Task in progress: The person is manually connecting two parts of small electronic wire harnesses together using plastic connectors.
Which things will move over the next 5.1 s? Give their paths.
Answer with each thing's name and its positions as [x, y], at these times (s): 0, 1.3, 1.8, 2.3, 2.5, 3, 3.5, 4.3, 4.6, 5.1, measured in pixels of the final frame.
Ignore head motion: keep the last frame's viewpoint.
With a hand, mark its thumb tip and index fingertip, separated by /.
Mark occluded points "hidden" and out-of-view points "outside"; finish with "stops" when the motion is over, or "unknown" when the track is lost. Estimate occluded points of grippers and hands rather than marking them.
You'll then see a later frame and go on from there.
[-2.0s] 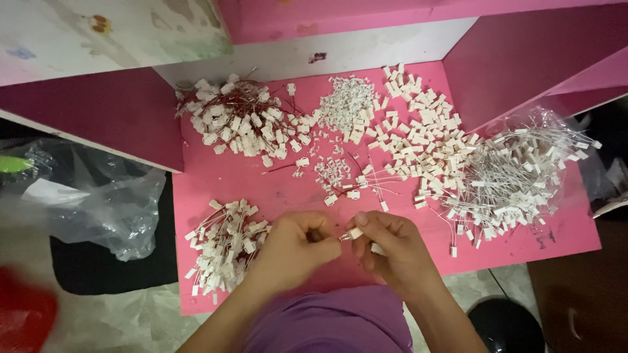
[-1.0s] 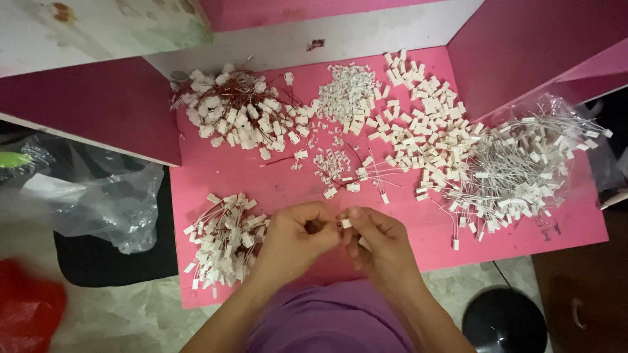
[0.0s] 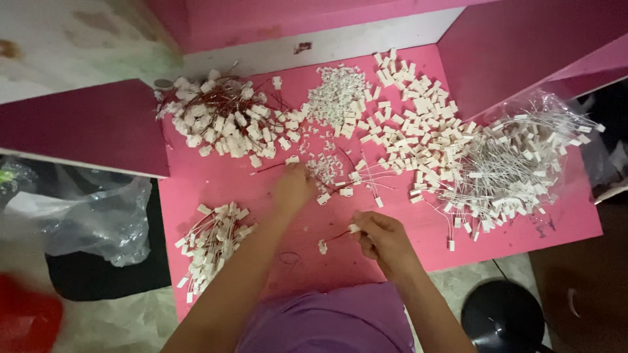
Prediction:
white plastic connector housing: [354, 227] [343, 217] [342, 227] [354, 246] [366, 242] [383, 228] [381, 229] [362, 275] [401, 254] [401, 251]
red-wired white plug: [331, 241] [329, 222] [333, 231] [334, 250] [339, 264] [356, 237] [355, 246] [344, 285] [368, 285] [385, 273]
white-wired white plug: [375, 192] [375, 192] [375, 192] [375, 192] [375, 192] [373, 188] [377, 197] [346, 222] [340, 260] [344, 292]
left hand: [309, 176]/[304, 169] [332, 230]/[328, 218] [335, 238]/[332, 226] [337, 203]/[330, 211] [360, 191]/[356, 188] [373, 208]/[366, 200] [365, 209]/[364, 214] [335, 190]/[347, 189] [357, 224]/[368, 223] [365, 255]/[379, 261]
right hand: [360, 214]/[355, 227] [352, 207]/[350, 215] [352, 214]/[356, 225] [358, 236]/[356, 243] [366, 224]/[363, 237] [388, 217]/[382, 222] [380, 213]/[375, 221] [358, 252]/[350, 241] [390, 228]/[377, 215] [392, 219]/[384, 217]

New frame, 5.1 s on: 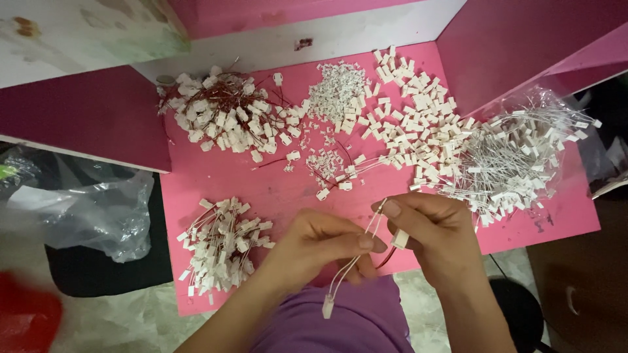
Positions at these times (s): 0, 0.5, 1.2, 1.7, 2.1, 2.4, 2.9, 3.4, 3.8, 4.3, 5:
white plastic connector housing: [400, 238] [395, 238] [386, 220] [376, 222] [365, 221] [359, 226] [356, 228] [356, 225] [357, 219] [360, 216] [353, 219]
red-wired white plug: [385, 260] [378, 258] [371, 231] hidden hidden hidden hidden hidden hidden hidden [338, 206]
white-wired white plug: [345, 269] [341, 263] [370, 230] [364, 226] [356, 223] [349, 221] [332, 227] [346, 223] [333, 219] [343, 215] [343, 217]
left hand: [365, 241]/[379, 247] [365, 223]/[379, 231] [359, 245]/[357, 252] [356, 243]/[349, 248] [350, 225]/[348, 233] [345, 228]/[346, 236] [350, 230]/[338, 231] [341, 224]/[340, 225] [346, 219]/[345, 219] [343, 226]/[343, 210] [337, 226]/[329, 220]
right hand: [392, 208]/[383, 206] [385, 207]/[380, 208] [399, 197]/[388, 209] [380, 202]/[379, 217] [369, 207]/[364, 213] [372, 214]/[361, 215] [359, 218]/[354, 228] [365, 216]/[351, 225] [369, 213]/[353, 219] [373, 204]/[355, 207] [360, 215]/[350, 206]

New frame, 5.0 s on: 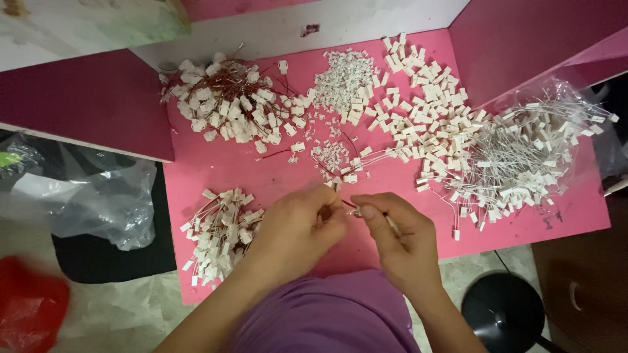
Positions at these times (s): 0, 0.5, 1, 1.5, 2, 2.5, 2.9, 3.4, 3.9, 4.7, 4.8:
white plastic connector housing: [358, 212] [360, 212] [359, 212] [355, 213] [359, 218] [363, 222] [386, 215] [376, 213] [377, 218] [379, 200] [377, 204]
red-wired white plug: [342, 198] [346, 211] hidden hidden hidden [340, 223] [366, 215] [353, 214] [360, 215] hidden hidden
white-wired white plug: [349, 213] [350, 216] [350, 214] [343, 222] [337, 230] [331, 236] [351, 220] [341, 218] [352, 219] [369, 197] [366, 202]
left hand: [342, 219]/[333, 213] [340, 221]/[325, 217] [345, 223]/[339, 216] [347, 221]/[341, 214] [344, 223]/[336, 218] [348, 163]/[350, 161] [362, 180]/[364, 174] [354, 182]/[355, 176] [356, 141]/[359, 137] [372, 181]/[377, 180] [372, 189]/[376, 186]
right hand: [365, 208]/[356, 199] [371, 205]/[354, 206] [369, 204]/[353, 204] [364, 206]/[348, 210] [353, 216]/[343, 223] [366, 214]/[361, 215] [393, 203]/[380, 208] [381, 203]/[370, 208] [384, 205]/[375, 215] [387, 190]/[374, 196] [383, 190]/[372, 202]

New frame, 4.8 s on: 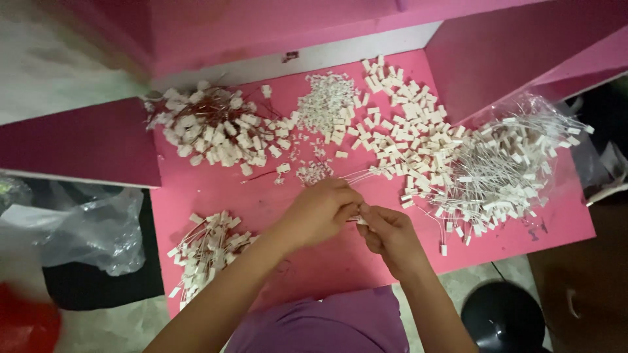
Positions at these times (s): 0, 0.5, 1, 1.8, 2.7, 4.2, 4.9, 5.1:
white plastic connector housing: [362, 221] [358, 232] [354, 222] [345, 226] [262, 247] hidden hidden hidden
white-wired white plug: [351, 220] [325, 241] [331, 229] [316, 239] hidden hidden hidden hidden
red-wired white plug: [313, 205] [313, 205] [313, 205] [313, 205] [313, 205] [330, 254] [318, 263] [320, 259]
left hand: [355, 207]/[359, 204] [344, 220]/[349, 212] [345, 237]/[347, 221] [337, 236]/[339, 217] [250, 254]/[253, 244] [327, 222]/[332, 227] [336, 244]/[338, 245] [333, 245]/[333, 249]
right hand: [367, 207]/[357, 219] [358, 215]/[350, 223] [369, 221]/[364, 220] [359, 219]/[356, 223] [346, 240]/[343, 242] [331, 256]/[330, 269] [358, 230]/[347, 224] [357, 227]/[345, 226]

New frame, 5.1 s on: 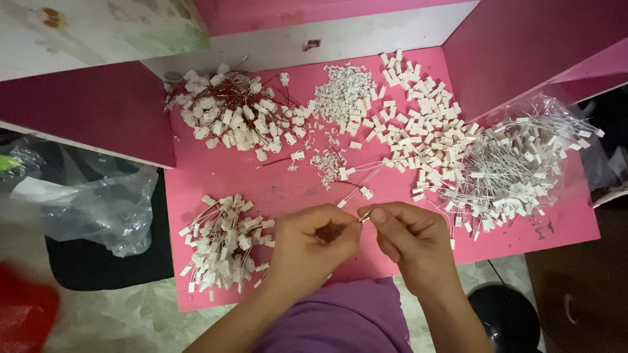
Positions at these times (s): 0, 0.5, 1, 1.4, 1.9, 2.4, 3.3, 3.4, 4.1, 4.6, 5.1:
red-wired white plug: [343, 241] [325, 263] [325, 258] [341, 242] [342, 219] [315, 256] [344, 233] [342, 231] [328, 238] [320, 241] [321, 237]
white plastic connector housing: hidden hidden hidden hidden [367, 225] [362, 215] [355, 229] [348, 230] [342, 227] [352, 225] [349, 227]
left hand: [355, 229]/[355, 233] [351, 228]/[355, 238] [346, 223]/[355, 229] [349, 229]/[355, 231] [335, 227]/[337, 226] [337, 234]/[335, 242] [337, 241]/[334, 242] [342, 237]/[334, 239] [337, 228]/[333, 232] [287, 166]/[284, 159] [309, 183]/[313, 172]
right hand: [378, 213]/[365, 212] [372, 218]/[364, 220] [370, 217]/[361, 219] [368, 216]/[358, 221] [380, 213]/[359, 197] [372, 219]/[352, 209] [361, 224]/[349, 214] [355, 227]/[347, 215] [350, 227]/[343, 213] [359, 219]/[350, 219] [353, 218]/[346, 222]

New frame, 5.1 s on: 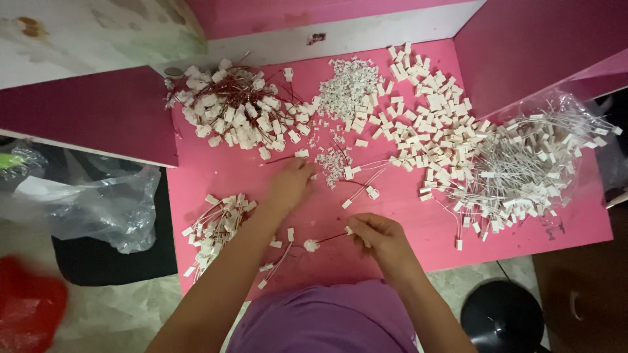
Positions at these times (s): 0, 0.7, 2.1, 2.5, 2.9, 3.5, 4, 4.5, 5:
red-wired white plug: [320, 242] hidden [336, 216] [345, 234] [352, 249] [359, 258] [349, 284] [371, 240] [357, 253]
white plastic connector housing: [349, 230] [352, 213] [355, 212] [354, 214] [378, 232] [387, 231] [375, 255] [404, 228] [402, 234]
white-wired white plug: [356, 194] [356, 194] [356, 194] [356, 194] [356, 194] [376, 198] [352, 227] [381, 216] [379, 215]
left hand: [311, 183]/[315, 172] [337, 216]/[342, 206] [341, 222]/[346, 203] [347, 226]/[349, 210] [343, 208]/[335, 196] [369, 201]/[371, 205] [361, 184]/[367, 184] [370, 222]/[369, 222] [370, 224]/[366, 227]
right hand: [353, 222]/[347, 225] [359, 211]/[355, 211] [369, 208]/[366, 208] [365, 211]/[360, 213] [377, 220]/[371, 229] [381, 216]/[371, 217] [364, 237]/[356, 232] [399, 199]/[387, 196] [397, 205]/[387, 200]

